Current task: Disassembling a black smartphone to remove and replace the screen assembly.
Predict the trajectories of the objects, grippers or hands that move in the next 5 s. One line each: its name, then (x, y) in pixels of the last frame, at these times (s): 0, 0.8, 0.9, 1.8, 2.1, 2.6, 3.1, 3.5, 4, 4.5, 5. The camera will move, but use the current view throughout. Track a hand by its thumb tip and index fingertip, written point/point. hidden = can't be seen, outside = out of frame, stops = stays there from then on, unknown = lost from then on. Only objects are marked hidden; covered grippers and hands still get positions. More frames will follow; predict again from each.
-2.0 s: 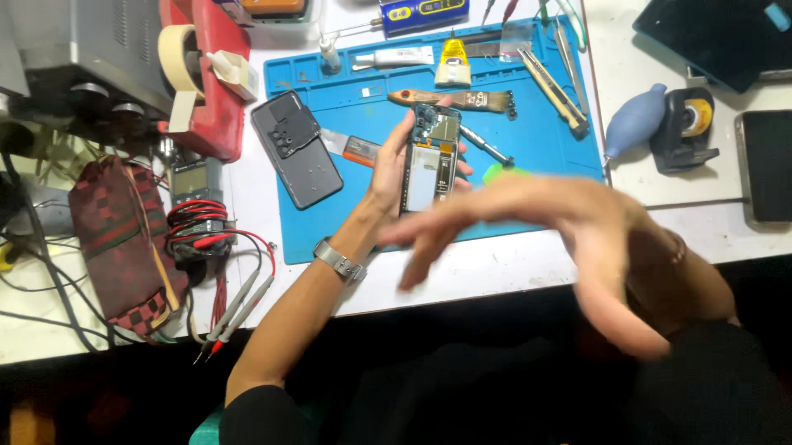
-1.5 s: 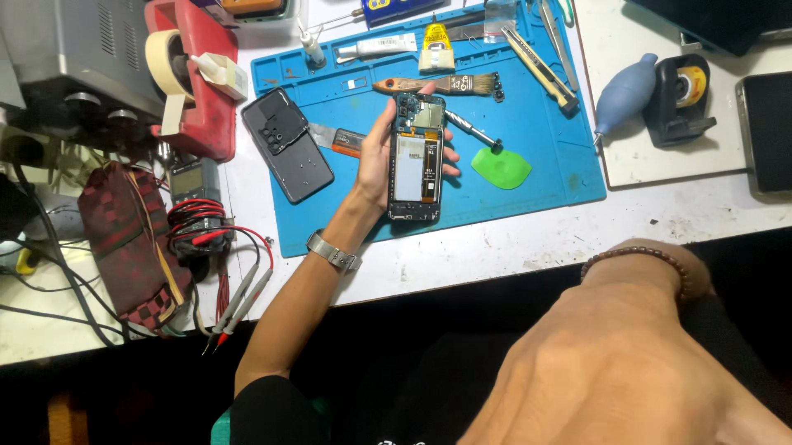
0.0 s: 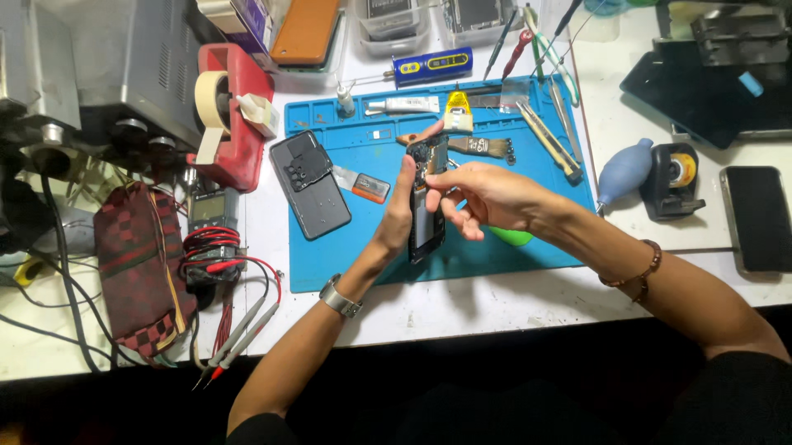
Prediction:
opened black smartphone: (427, 198) (444, 188) (443, 191) (415, 189) (413, 192) (403, 186) (413, 194) (420, 191) (436, 190) (444, 187) (445, 196)
left hand: (402, 163)/(434, 130) (431, 210)/(458, 140) (434, 214)/(457, 142) (373, 152)/(421, 111) (363, 146)/(417, 112) (347, 142)/(406, 112) (358, 151)/(407, 147) (398, 151)/(402, 131) (454, 195)/(421, 117) (424, 168)/(443, 135) (475, 203)/(444, 163)
right hand: (431, 180)/(430, 210) (439, 198)/(459, 228) (439, 197)/(465, 225) (438, 169)/(437, 152) (444, 165)/(439, 168) (462, 176)/(467, 181) (451, 198)/(449, 217) (447, 202)/(440, 196) (448, 227)/(450, 209) (466, 174)/(468, 163) (477, 193)/(465, 185)

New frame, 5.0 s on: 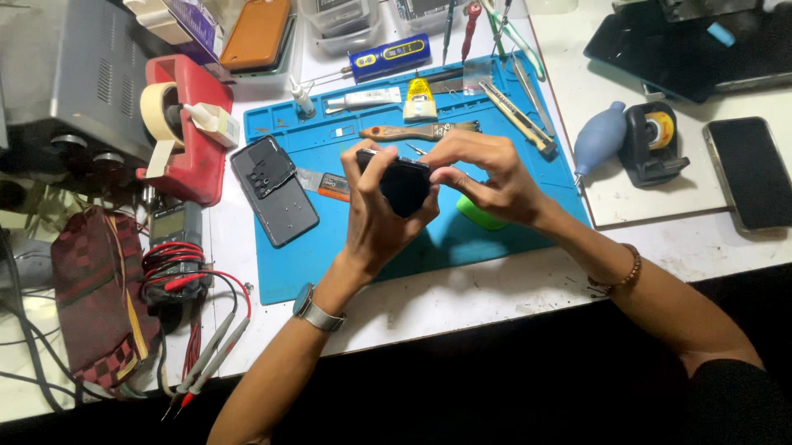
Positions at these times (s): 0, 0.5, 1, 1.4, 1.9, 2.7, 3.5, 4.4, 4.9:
opened black smartphone: (401, 182) (396, 186) (367, 181) (350, 168) (335, 155) (338, 155) (334, 165) stops
silver precision screwdriver: (422, 153) (422, 153) (422, 153) (434, 169) (415, 195) (412, 194) (393, 203) (377, 196) (371, 200)
left hand: (439, 188)/(393, 145) (433, 186)/(390, 178) (377, 160)/(330, 144) (361, 160)/(367, 134) (336, 130)/(368, 138) (297, 131)/(368, 142) (295, 151)/(357, 144) (288, 148)/(332, 117) (284, 151)/(329, 121)
right hand: (432, 172)/(419, 166) (429, 173)/(418, 169) (430, 161)/(420, 150) (447, 179)/(459, 176) (416, 204)/(428, 202) (415, 205)/(424, 198) (407, 202)/(435, 223) (392, 220)/(390, 162) (411, 196)/(412, 191)

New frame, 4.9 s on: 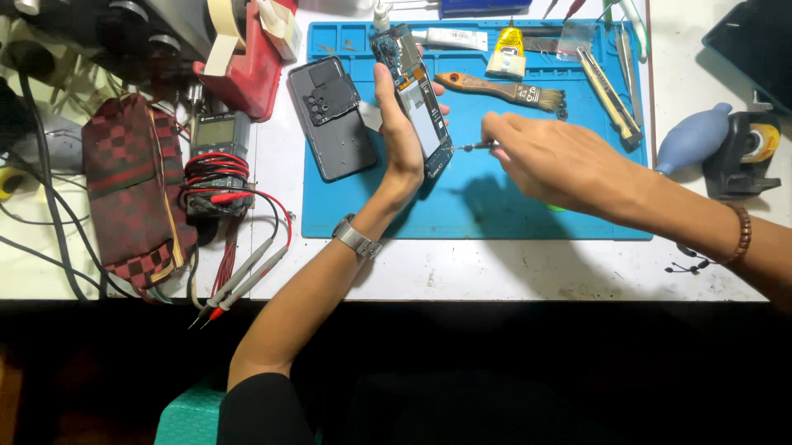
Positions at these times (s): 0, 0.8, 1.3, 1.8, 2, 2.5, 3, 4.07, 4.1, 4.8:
opened black smartphone: (415, 104) (410, 108) (424, 134) (422, 107) (423, 107) (423, 107) (421, 108) (424, 108) stops
silver precision screwdriver: (485, 146) (449, 144) (380, 86) (493, 149) (491, 158) (471, 164) (462, 159) (460, 150) (460, 152) (475, 145)
left hand: (376, 71)/(422, 48) (361, 77)/(423, 66) (376, 68)/(433, 65) (380, 66)/(437, 57) (381, 67)/(438, 59) (380, 69)/(436, 58) (379, 70)/(433, 59) (380, 67)/(432, 58) (380, 67)/(432, 58) (381, 62)/(443, 68)
right hand: (501, 152)/(501, 147) (462, 152)/(463, 142) (362, 106)/(384, 94) (479, 161)/(477, 155) (480, 173)/(476, 162) (471, 148)/(536, 177) (465, 142)/(517, 170) (469, 150)/(495, 146) (472, 149)/(496, 148) (499, 151)/(490, 142)

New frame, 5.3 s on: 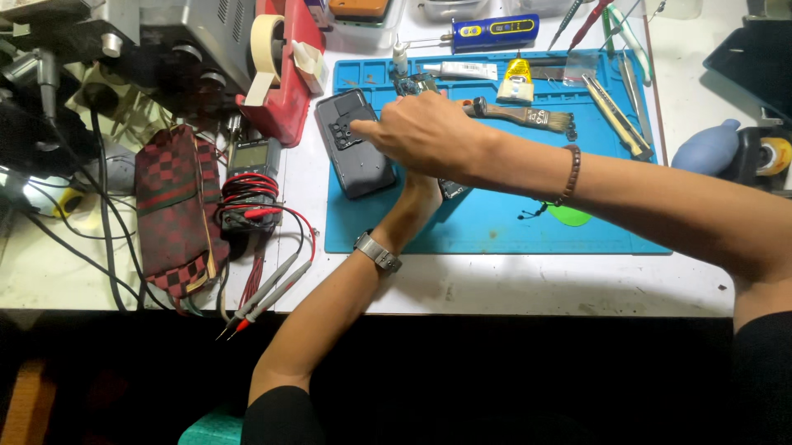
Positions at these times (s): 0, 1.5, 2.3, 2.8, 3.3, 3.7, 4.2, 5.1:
silver precision screwdriver: hidden (506, 183) (506, 178) (491, 184) (492, 177) (477, 180) (488, 181) hidden
left hand: (395, 121)/(415, 121) (391, 108)/(446, 107) (390, 108)/(448, 115) (388, 109)/(449, 120) (384, 111)/(451, 118) (382, 108)/(445, 114) (386, 112)/(445, 113) (390, 137)/(389, 115)
right hand: (393, 127)/(360, 123) (500, 192)/(489, 187) (500, 187)/(488, 185) (496, 170)/(513, 203) (467, 183)/(472, 140) (485, 166)/(518, 180) (476, 188)/(477, 142) (416, 147)/(408, 121)

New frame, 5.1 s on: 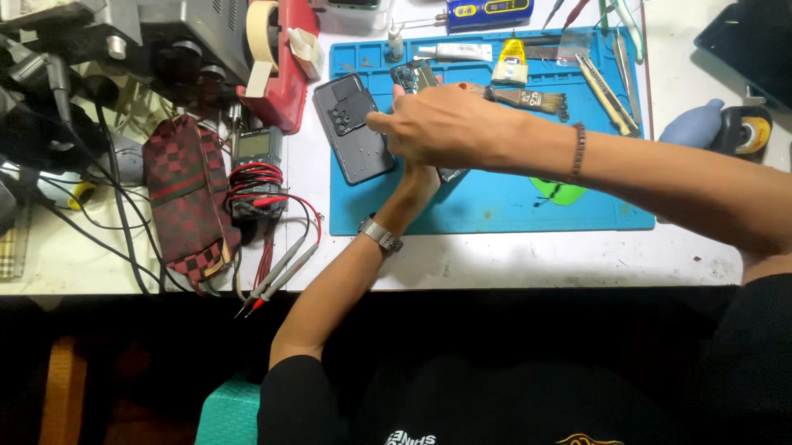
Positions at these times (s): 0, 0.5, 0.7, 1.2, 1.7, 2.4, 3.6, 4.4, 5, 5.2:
opened black smartphone: (428, 117) (427, 125) (427, 122) (430, 121) (430, 121) (429, 122) (429, 121) (381, 93) (261, 83) (250, 83)
silver precision screwdriver: hidden hidden (504, 153) (508, 153) (485, 156) (486, 154) (489, 157) (440, 141) (384, 125) (384, 132)
left hand: (398, 115)/(395, 91) (388, 94)/(440, 89) (392, 89)/(444, 89) (394, 89)/(441, 77) (392, 85)/(452, 98) (388, 83)/(447, 98) (389, 81)/(453, 100) (333, 68)/(394, 48) (201, 81)/(250, 30) (191, 88)/(228, 30)
right hand: (422, 123)/(415, 99) (451, 129)/(419, 114) (512, 164)/(511, 153) (494, 160)/(495, 158) (494, 145)/(527, 164) (494, 138)/(527, 159) (496, 154)/(496, 154) (435, 147)/(429, 134) (388, 134)/(400, 141) (385, 142)/(407, 152)

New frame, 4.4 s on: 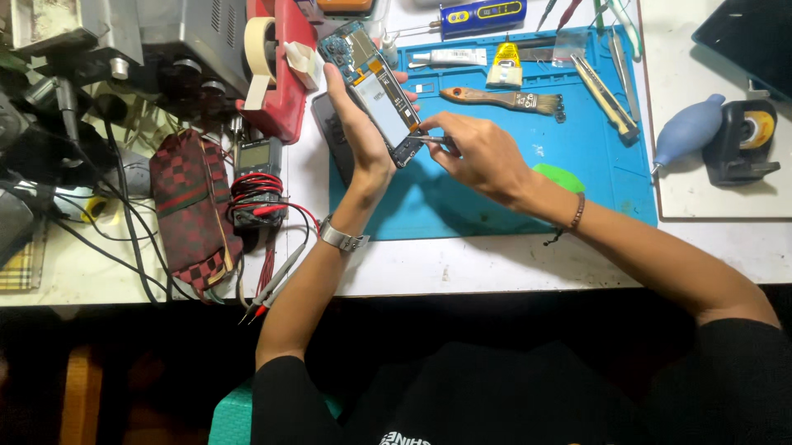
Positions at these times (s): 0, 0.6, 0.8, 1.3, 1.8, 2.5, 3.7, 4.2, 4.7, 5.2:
opened black smartphone: (374, 94) (256, 89) (245, 90) (282, 86) (396, 84) (393, 99) (399, 103) (406, 102) (400, 103) (384, 101)
silver precision screwdriver: (436, 140) (379, 126) (381, 133) (454, 142) (499, 124) (480, 155) (466, 160) (471, 159) (478, 159) (474, 154)
dark grey phone back cover: (337, 136) (337, 136) (352, 139) (421, 145) (459, 155) stops
left hand: (325, 71)/(386, 49) (195, 89)/(243, 38) (186, 97)/(222, 40) (226, 89)/(296, 50) (349, 54)/(422, 64) (351, 82)/(400, 47) (367, 93)/(404, 59) (370, 90)/(426, 66) (364, 86)/(430, 78) (332, 84)/(412, 70)
right hand: (431, 145)/(424, 132) (383, 134)/(396, 141) (382, 143)/(404, 152) (460, 153)/(475, 153) (506, 139)/(501, 120) (473, 164)/(468, 156) (470, 167)/(481, 170) (484, 146)/(501, 165) (471, 170)/(472, 134) (484, 169)/(481, 155)

